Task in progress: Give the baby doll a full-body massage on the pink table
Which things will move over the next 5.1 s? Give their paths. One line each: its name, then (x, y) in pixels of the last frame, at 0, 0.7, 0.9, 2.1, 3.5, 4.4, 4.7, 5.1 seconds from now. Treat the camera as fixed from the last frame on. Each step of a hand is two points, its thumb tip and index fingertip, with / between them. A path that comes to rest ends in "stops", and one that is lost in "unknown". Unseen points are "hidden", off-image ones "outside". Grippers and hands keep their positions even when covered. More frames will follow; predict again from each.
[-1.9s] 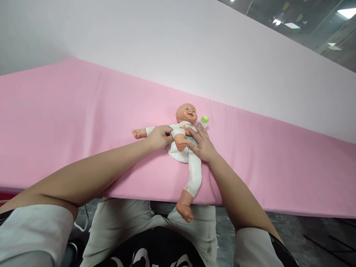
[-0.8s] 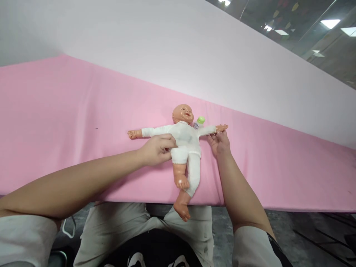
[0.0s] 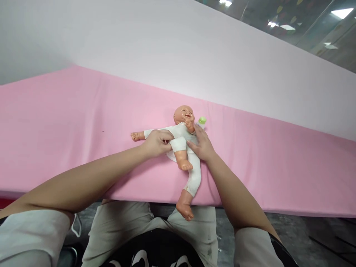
left hand: (174, 145)/(172, 147) (175, 176)/(177, 177) (175, 177)/(173, 172) (169, 135)/(159, 119) (158, 125)/(149, 112) (173, 142)/(175, 132) (164, 126)/(162, 118) (154, 120)/(151, 112)
right hand: (187, 141)/(192, 125) (212, 135)/(218, 132) (202, 141)/(206, 132) (164, 205)/(164, 195) (168, 216)/(173, 195) (185, 154)/(187, 139) (177, 178)/(182, 162) (173, 216)/(182, 189)

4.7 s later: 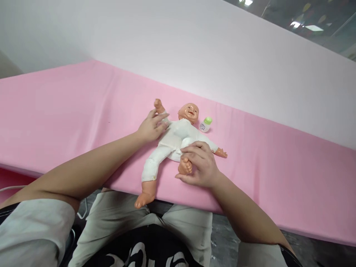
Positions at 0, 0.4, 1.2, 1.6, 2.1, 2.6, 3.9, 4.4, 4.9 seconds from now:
left hand: (168, 123)/(167, 115) (159, 116)/(157, 108) (176, 140)/(182, 131) (161, 117)/(157, 109) (165, 121)/(162, 109) (175, 142)/(180, 130) (173, 137)/(178, 125) (173, 132)/(175, 122) (160, 117)/(153, 110)
right hand: (175, 177)/(182, 161) (167, 215)/(179, 189) (186, 151)/(190, 137) (168, 205)/(178, 183) (165, 215)/(170, 189) (186, 153)/(189, 136) (186, 156)/(187, 141) (182, 160)/(183, 144) (169, 197)/(165, 191)

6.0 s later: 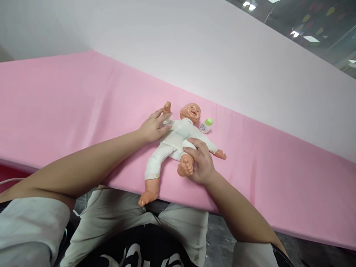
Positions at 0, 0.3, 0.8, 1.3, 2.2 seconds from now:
left hand: (171, 126)/(171, 114) (161, 117)/(157, 109) (174, 134)/(176, 120) (176, 138)/(179, 128) (165, 126)/(159, 114)
right hand: (183, 165)/(183, 150) (166, 194)/(164, 182) (188, 161)/(193, 146) (189, 154)/(192, 138) (176, 199)/(168, 184)

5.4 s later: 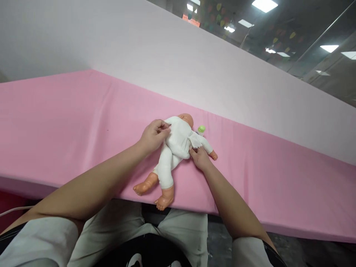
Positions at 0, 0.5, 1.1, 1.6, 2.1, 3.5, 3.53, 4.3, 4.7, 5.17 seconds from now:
baby doll in white outfit: (179, 141) (179, 140) (181, 140) (182, 140) (181, 142) (180, 144) (180, 144) (180, 146) (179, 149) (178, 149)
left hand: (172, 132)/(171, 129) (177, 147)/(175, 135) (171, 158)/(176, 132) (168, 158)/(176, 133) (184, 150)/(184, 135) (178, 150)/(176, 152) (178, 150)/(176, 153) (179, 150)/(178, 147) (181, 149)/(183, 137) (180, 149)/(179, 145)
right hand: (189, 147)/(188, 141) (184, 151)/(188, 143) (180, 160)/(190, 139) (186, 162)/(191, 139) (182, 159)/(188, 138) (183, 154)/(180, 150) (183, 154)/(180, 151) (183, 155)/(182, 148) (184, 151)/(186, 141) (182, 148)/(181, 145)

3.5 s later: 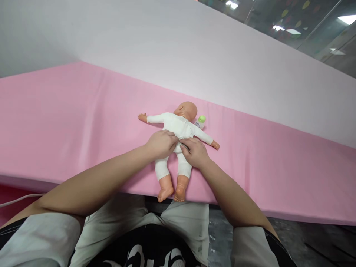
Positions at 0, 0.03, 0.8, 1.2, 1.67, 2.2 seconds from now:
left hand: (176, 142)/(174, 145) (176, 142)/(174, 145) (177, 142)/(176, 139) (179, 141)/(180, 128) (178, 142)/(177, 137) (178, 132)/(178, 132)
right hand: (182, 146)/(178, 143) (181, 147)/(178, 143) (181, 147)/(180, 140) (182, 143)/(184, 133) (180, 140)/(179, 137) (183, 133)/(181, 133)

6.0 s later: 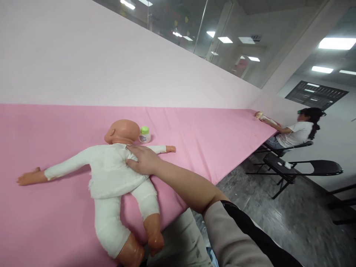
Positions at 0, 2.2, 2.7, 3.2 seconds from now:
baby doll in white outfit: (117, 173) (119, 170) (124, 171) (124, 173)

